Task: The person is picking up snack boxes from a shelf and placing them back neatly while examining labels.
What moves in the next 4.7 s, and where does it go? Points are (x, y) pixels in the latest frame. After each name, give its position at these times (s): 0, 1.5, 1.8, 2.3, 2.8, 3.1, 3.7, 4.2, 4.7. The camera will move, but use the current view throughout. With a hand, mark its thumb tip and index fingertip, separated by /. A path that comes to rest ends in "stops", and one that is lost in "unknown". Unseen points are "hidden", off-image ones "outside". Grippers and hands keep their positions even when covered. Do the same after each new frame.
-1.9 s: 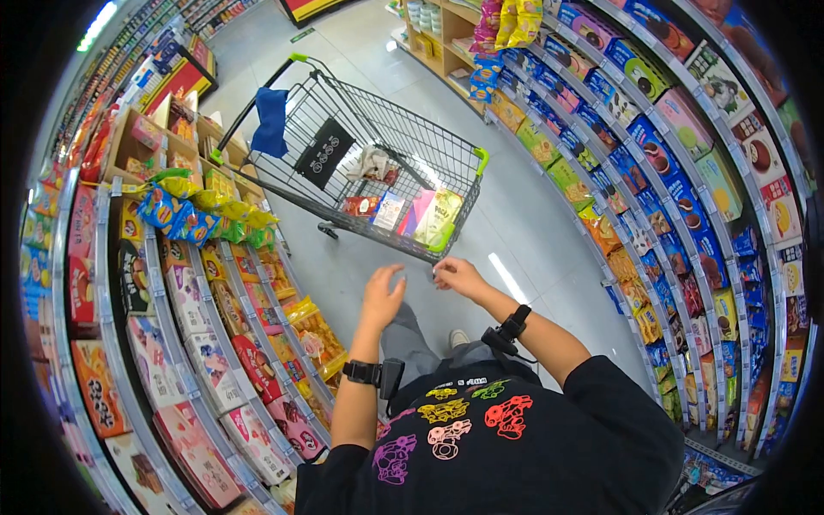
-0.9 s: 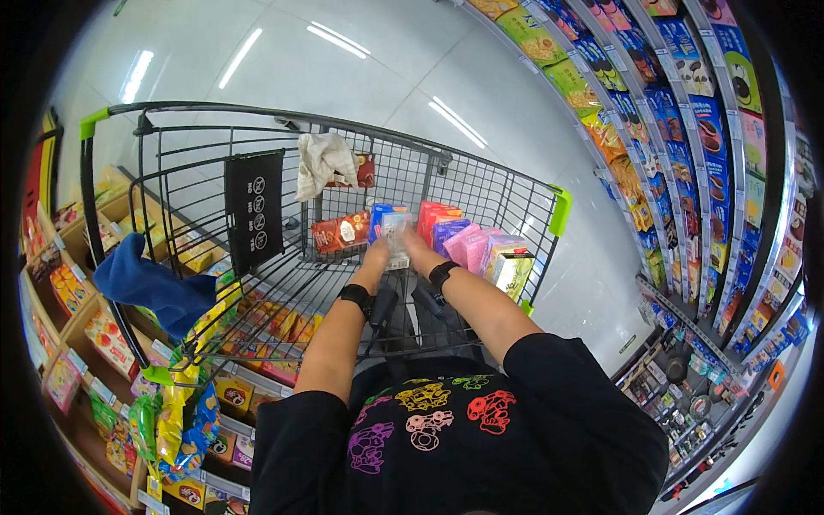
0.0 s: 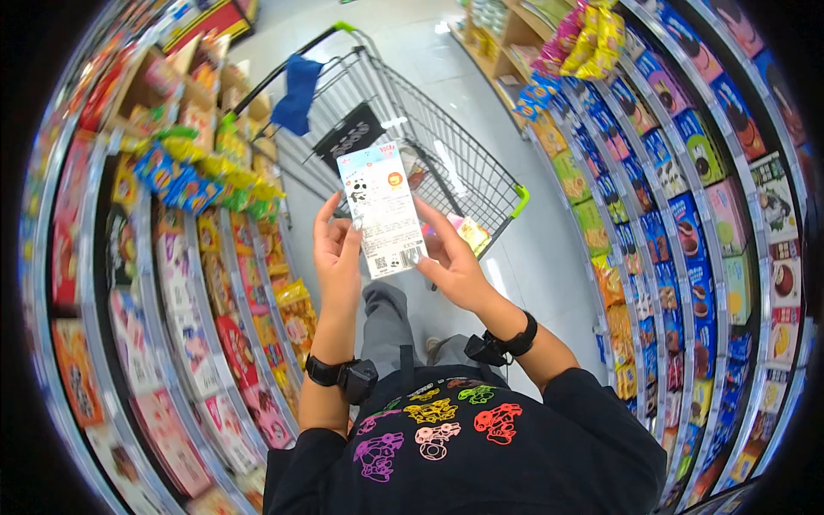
light blue panda Pocky box: (382, 210) outside outside outside outside outside hidden hidden hidden
left hand: (354, 226)/(337, 196) outside outside outside outside outside unknown
right hand: (417, 261)/(416, 203) outside outside unknown

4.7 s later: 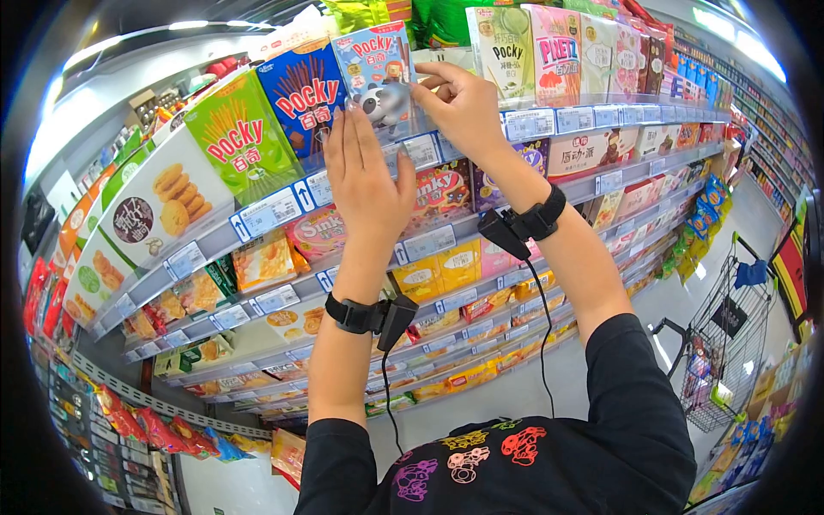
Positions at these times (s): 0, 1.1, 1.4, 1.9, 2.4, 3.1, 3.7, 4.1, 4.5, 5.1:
pale green matcha Pocky box: hidden (723, 394) (723, 394) (723, 394) (726, 394) (719, 396) (745, 330) (764, 347) (759, 402) (757, 420)
left hand: (399, 154)/(359, 109) (615, 293)/(590, 246) (654, 335)/(658, 328) (713, 373)/(713, 374) (721, 390)/(717, 384) (723, 390)/(723, 383) (748, 342)/(744, 337) (756, 394)/(764, 370) (742, 446)/(756, 438) unknown
right hand: (411, 90)/(418, 70) (650, 328)/(652, 317) (677, 346)/(674, 345) (716, 394)/(715, 397) (730, 386)/(731, 397) (730, 395)/(731, 394) (744, 345)/(749, 331) (781, 348)/(762, 334) (786, 383)/(761, 391) (784, 394)/(758, 411)

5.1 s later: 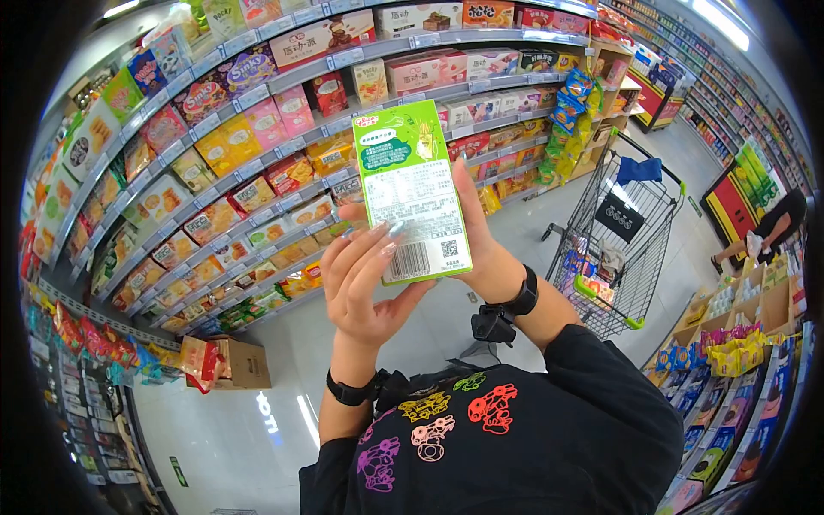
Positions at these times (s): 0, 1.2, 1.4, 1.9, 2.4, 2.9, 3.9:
pale green matcha Pocky box: (412, 193) (341, 178) (325, 141) (339, 97) outside outside (218, 13)
left hand: (433, 272)/(388, 245) (353, 218)/(324, 197) (331, 170)/(312, 158) (308, 110)/(295, 98) (205, 25)/(187, 16) (215, 25)/(201, 8) (200, 29)/(201, 20)
right hand: (468, 149)/(368, 163) (367, 207)/(364, 160) (362, 163)/(353, 141) (337, 109)/(338, 99) (261, 15)/(266, 6) (244, 9)/outside (228, 18)/(233, 10)

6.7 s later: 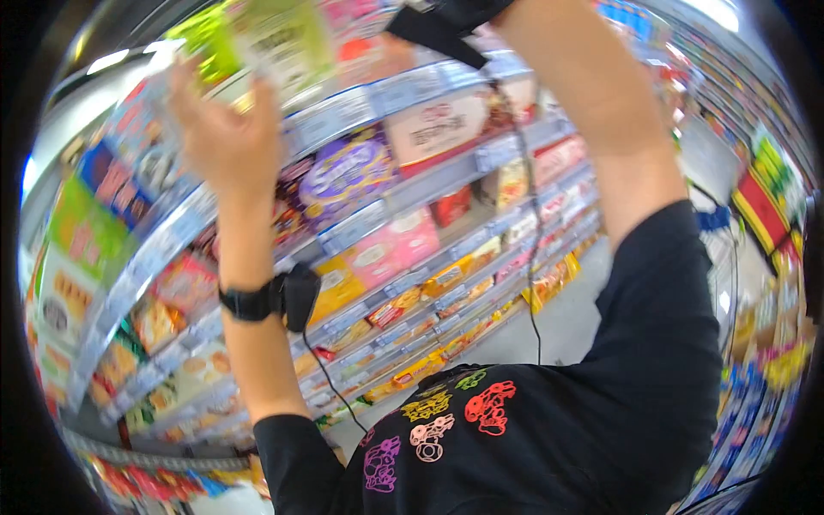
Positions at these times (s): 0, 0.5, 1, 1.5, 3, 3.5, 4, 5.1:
yellow lion Pocky box: hidden (698, 355) (698, 355) (700, 352) (702, 299) (612, 369) (477, 324) (175, 158)
left hand: (257, 73)/(181, 52) (653, 210)/(657, 187) (699, 342)/(703, 336) (698, 347)/(698, 337) (701, 298)/(694, 292) (605, 387)/(574, 376) (469, 353)/(426, 339) (107, 211)/(112, 140)
right hand: (155, 5)/outside (665, 231)/(666, 220) (701, 356)/(706, 354) (699, 354)/(707, 356) (710, 310)/(703, 305) (632, 368)/(619, 370) (504, 297)/(481, 329) (187, 101)/(222, 47)

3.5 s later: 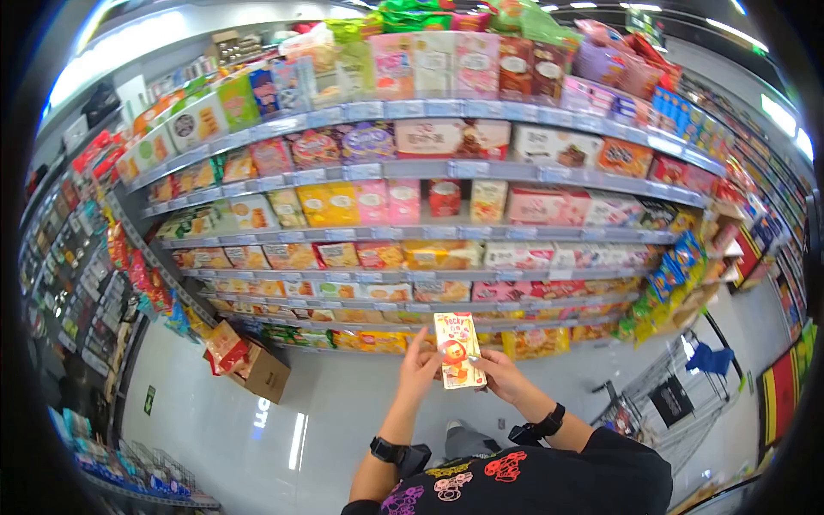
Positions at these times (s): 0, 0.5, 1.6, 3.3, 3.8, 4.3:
yellow lion Pocky box: (458, 349) (375, 232) (288, 98) (305, 84) stops
left hand: (439, 352)/(424, 327) (357, 237)/(347, 223) (267, 99)/(277, 81) (310, 105)/(288, 83) unknown
right hand: (473, 359)/(465, 358) (393, 224)/(374, 235) (303, 84)/(324, 67) (317, 72)/(315, 46) unknown

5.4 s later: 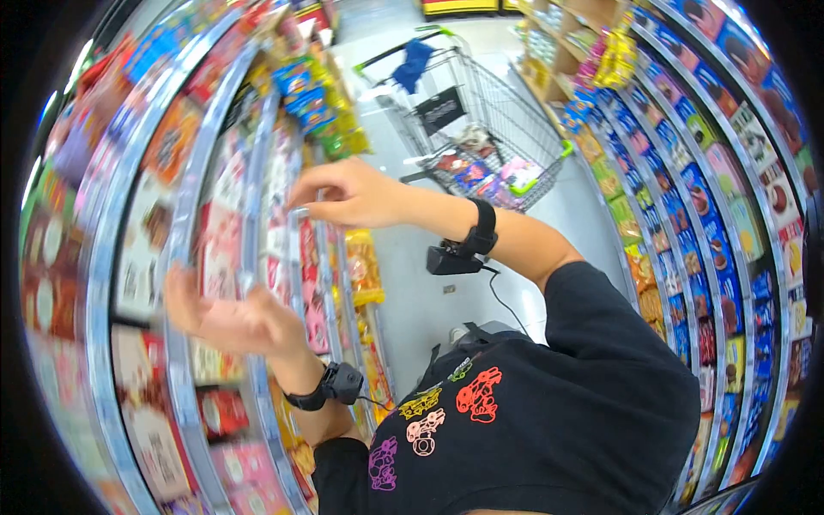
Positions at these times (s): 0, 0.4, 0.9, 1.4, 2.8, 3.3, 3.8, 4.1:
purple blueberry Pejoy box: (520, 174) (520, 174) (523, 177) (523, 182) (367, 345) (82, 121) (68, 167) (73, 176)
left hand: (247, 286)/(186, 281) (473, 145)/(472, 132) (507, 182)/(502, 177) (515, 185)/(507, 178) (389, 368)/(377, 351) (94, 190)/(63, 175) (85, 207)/(62, 197) (88, 209)/(68, 203)
right hand: (311, 219)/(295, 211) (505, 161)/(507, 158) (529, 172)/(536, 161) (535, 171)/(533, 160) (371, 309)/(366, 321) (110, 124)/(97, 119) (83, 152)/(75, 152) (88, 164)/(82, 164)

